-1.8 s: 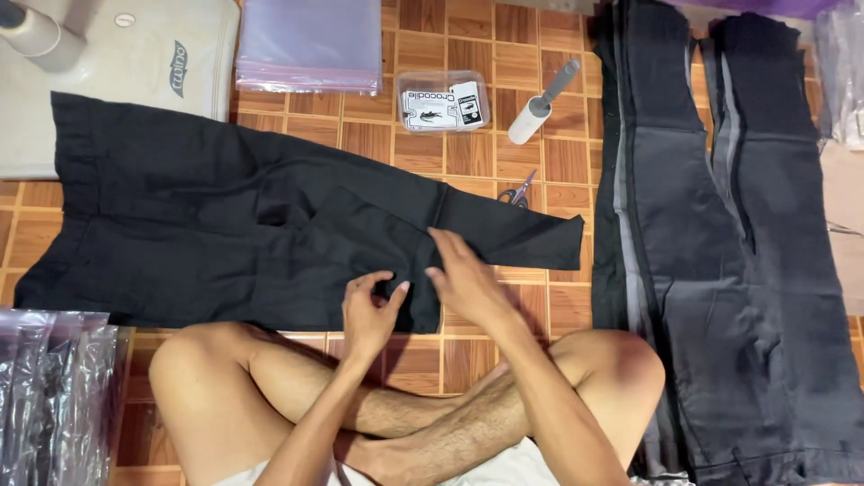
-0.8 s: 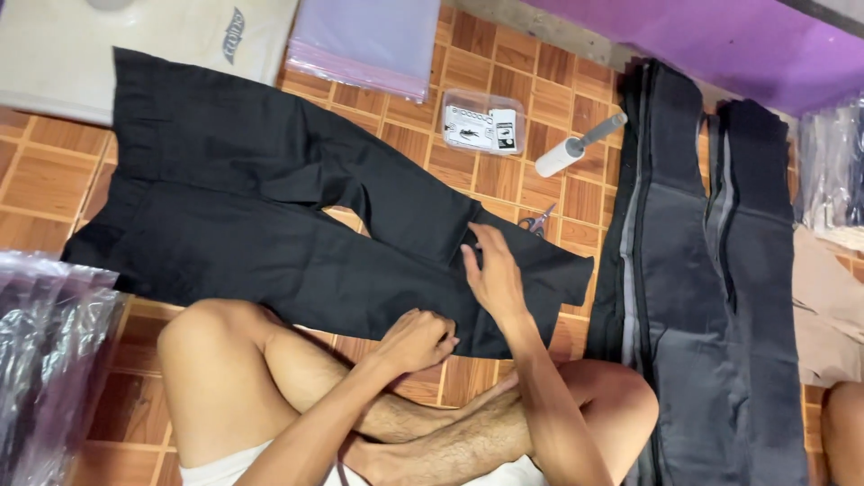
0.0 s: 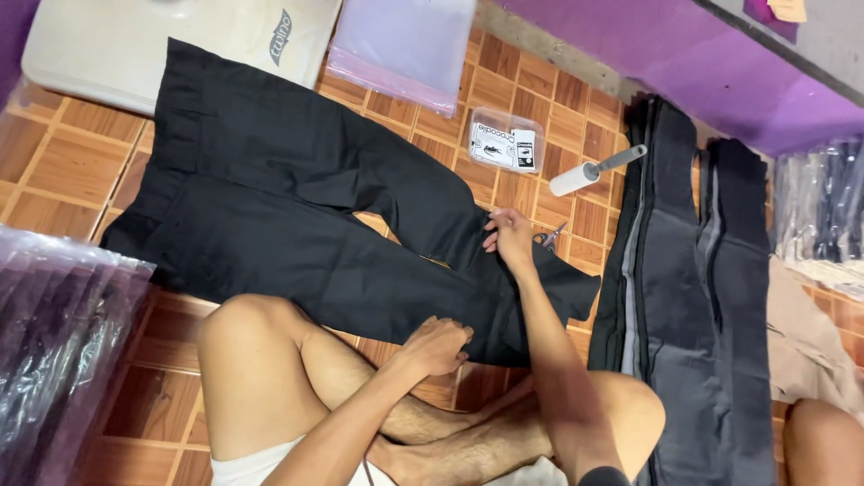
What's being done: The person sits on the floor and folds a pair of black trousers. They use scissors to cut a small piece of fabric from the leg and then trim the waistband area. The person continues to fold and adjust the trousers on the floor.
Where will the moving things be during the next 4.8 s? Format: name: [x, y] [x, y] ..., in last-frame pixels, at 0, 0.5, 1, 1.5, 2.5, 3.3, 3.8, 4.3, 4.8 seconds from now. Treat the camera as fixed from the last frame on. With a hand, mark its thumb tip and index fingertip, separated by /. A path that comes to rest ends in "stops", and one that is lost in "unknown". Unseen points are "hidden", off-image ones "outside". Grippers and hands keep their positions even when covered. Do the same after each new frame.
black trousers with brown waist patch: [344, 216] [351, 218] [350, 214] [349, 223] [383, 256] [401, 264] [374, 245] [362, 233] [388, 241]
left hand: [464, 355]/[463, 344] [465, 361]/[465, 343] [462, 361]/[465, 342] [459, 355]/[460, 345] [284, 461]/[286, 440] [378, 369]/[386, 348] [420, 295]/[420, 285] [422, 278]/[424, 273] [406, 274]/[410, 268]
right hand: [498, 215]/[491, 218] [571, 192]/[555, 183] [530, 348]/[521, 283] [655, 343]/[657, 333] [575, 305]/[567, 269] [561, 345]/[575, 302] [467, 274]/[465, 262] [452, 253]/[448, 252] [447, 306]/[451, 313]

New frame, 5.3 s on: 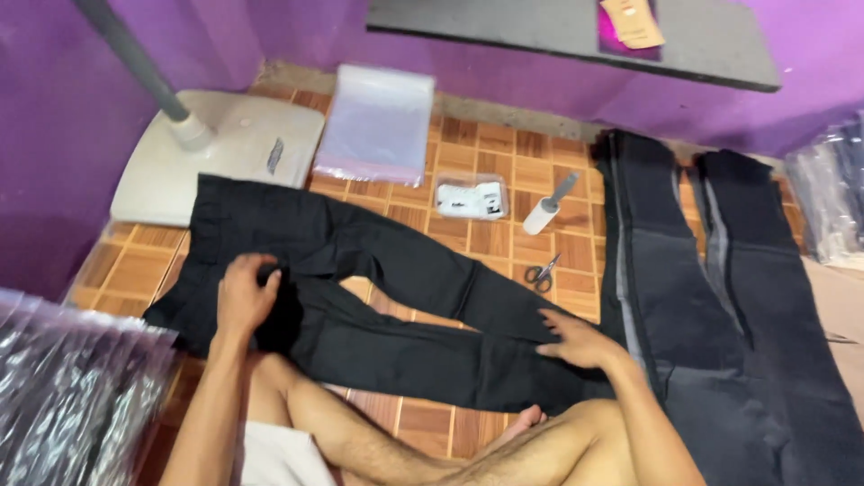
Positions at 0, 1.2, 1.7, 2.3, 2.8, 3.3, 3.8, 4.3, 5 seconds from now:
black trousers with brown waist patch: [362, 270] [358, 280] [356, 282] [345, 280] [375, 288] [369, 302] [383, 335] [420, 252] [414, 309]
left hand: [278, 275]/[275, 264] [214, 253]/[194, 248] [268, 282]/[293, 253] [258, 254]/[226, 241] [303, 255]/[313, 225] [303, 262]/[336, 202] [306, 315]/[333, 269] [269, 237]/[269, 237] [317, 350]/[338, 306]
right hand: [541, 352]/[543, 314] [561, 342]/[570, 327] [556, 339]/[564, 333] [554, 339]/[573, 317] [549, 346]/[569, 314] [560, 343]/[569, 333] [556, 385]/[573, 371] [636, 311]/[641, 298] [578, 386]/[583, 351]

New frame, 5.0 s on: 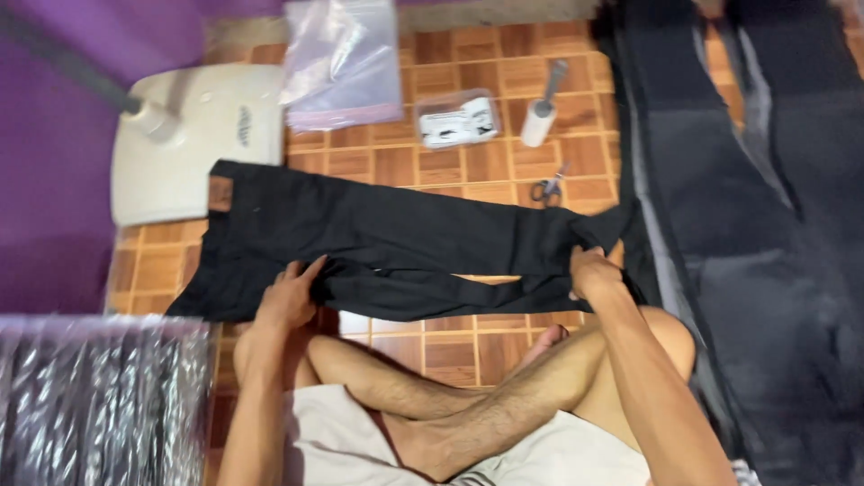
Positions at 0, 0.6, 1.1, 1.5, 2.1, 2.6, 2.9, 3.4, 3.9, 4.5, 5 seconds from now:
black trousers with brown waist patch: [398, 250] [492, 246] [497, 268] [491, 281] [485, 278] [461, 269] [447, 263] [467, 263] stops
small black-handled scissors: [549, 188] [549, 188] [549, 188] [549, 188] [565, 212] [555, 204] [511, 203] [429, 244] [416, 226] [412, 243] [422, 222]
left hand: [308, 307]/[320, 262] [414, 353]/[439, 310] [368, 276]/[369, 238] [347, 308]/[327, 250] [339, 280]/[336, 258] [330, 244]/[324, 230] [353, 247]/[349, 229] [361, 241]/[355, 232] [367, 255]/[360, 240] stops
right hand: [580, 297]/[584, 261] [764, 256]/[784, 248] [529, 244]/[534, 207] [518, 227]/[527, 219] [537, 215]/[561, 223] [534, 221]/[553, 209] [482, 220]/[500, 203] [384, 247]/[395, 228] [372, 238]/[388, 219] [367, 252]/[373, 229] [375, 237]/[382, 221]

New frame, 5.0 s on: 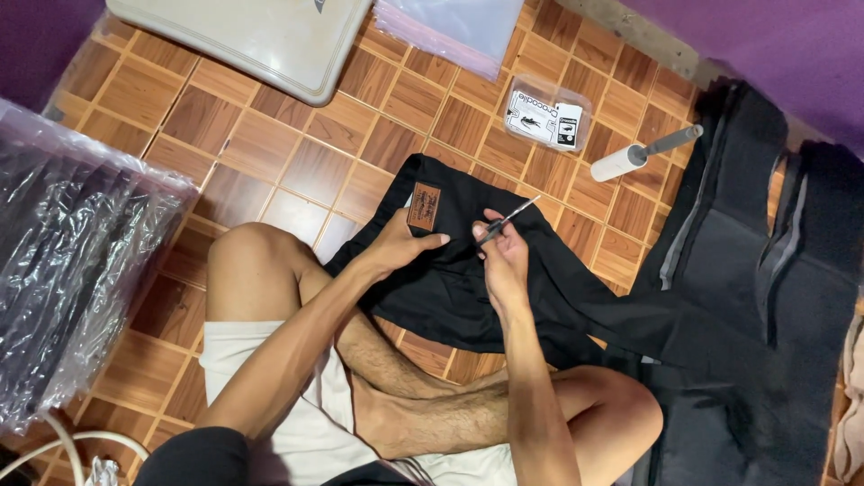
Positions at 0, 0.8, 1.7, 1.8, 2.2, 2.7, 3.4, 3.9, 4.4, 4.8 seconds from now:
black trousers with brown waist patch: [547, 304] [538, 303] [553, 314] [556, 314] [556, 312] [553, 297] [546, 295] [545, 289] [531, 295] [539, 292]
small black-handled scissors: [502, 224] [595, 256] [521, 231] [545, 224] [552, 219] [545, 222] [519, 233] [515, 228] [524, 233] [490, 239]
left hand: [447, 242]/[445, 221] [427, 234]/[430, 202] [408, 187]/[411, 197] [435, 226]/[418, 217] [424, 244]/[438, 186] [366, 238]/[357, 211] [377, 178]/[371, 176] [352, 157]/[353, 170] [429, 260]/[438, 253] [418, 307]/[451, 251]
right hand: [475, 229]/[485, 214] [571, 257]/[583, 259] [508, 240]/[523, 217] [527, 228]/[551, 208] [531, 227]/[557, 214] [527, 227]/[552, 216] [495, 238]/[526, 215] [495, 235]/[520, 220] [511, 252]/[527, 232] [487, 261]/[494, 235]

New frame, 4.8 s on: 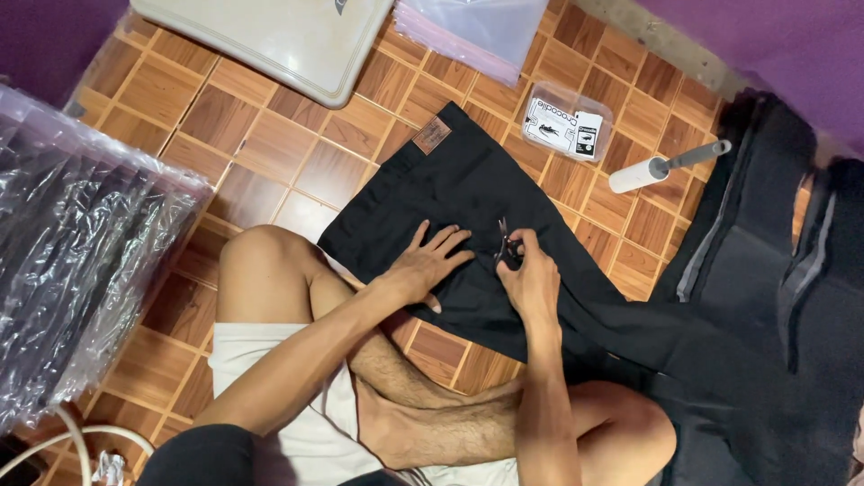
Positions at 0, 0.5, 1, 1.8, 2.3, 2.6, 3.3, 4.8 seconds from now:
black trousers with brown waist patch: [553, 300] [533, 296] [550, 305] [502, 274] [511, 271] [505, 264] [511, 265] [511, 272]
small black-handled scissors: [508, 246] [577, 244] [608, 255] [555, 262] [558, 256] [561, 252] [583, 238] [667, 241]
left hand: [431, 310]/[467, 255] [425, 331]/[471, 239] [435, 248]/[421, 178] [355, 160]/[324, 120] [462, 247]/[448, 250] [445, 255]/[451, 216] [462, 248]/[455, 242] [349, 194]/[299, 182]
right hand: [502, 267]/[511, 241] [556, 242]/[574, 235] [594, 242]/[591, 245] [520, 266]/[541, 241] [539, 269]/[570, 254] [545, 263]/[553, 260] [559, 246]/[585, 236] [634, 270]/[641, 267]

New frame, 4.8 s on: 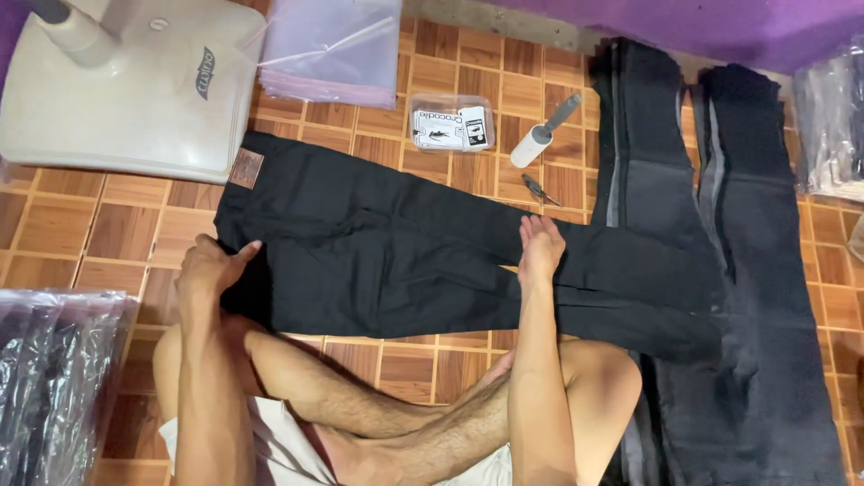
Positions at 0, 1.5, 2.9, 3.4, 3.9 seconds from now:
black trousers with brown waist patch: [439, 263] [298, 233] [279, 227] [284, 225] [274, 226]
left hand: [259, 245]/[211, 252] [312, 307]/[283, 237] [386, 315]/[387, 264] [318, 224]/[273, 221] [377, 277]/[356, 224]
right hand: [537, 221]/[547, 217] [469, 296]/[476, 276] [537, 288]/[556, 274] [518, 265]/[523, 246] [507, 294]/[523, 247]

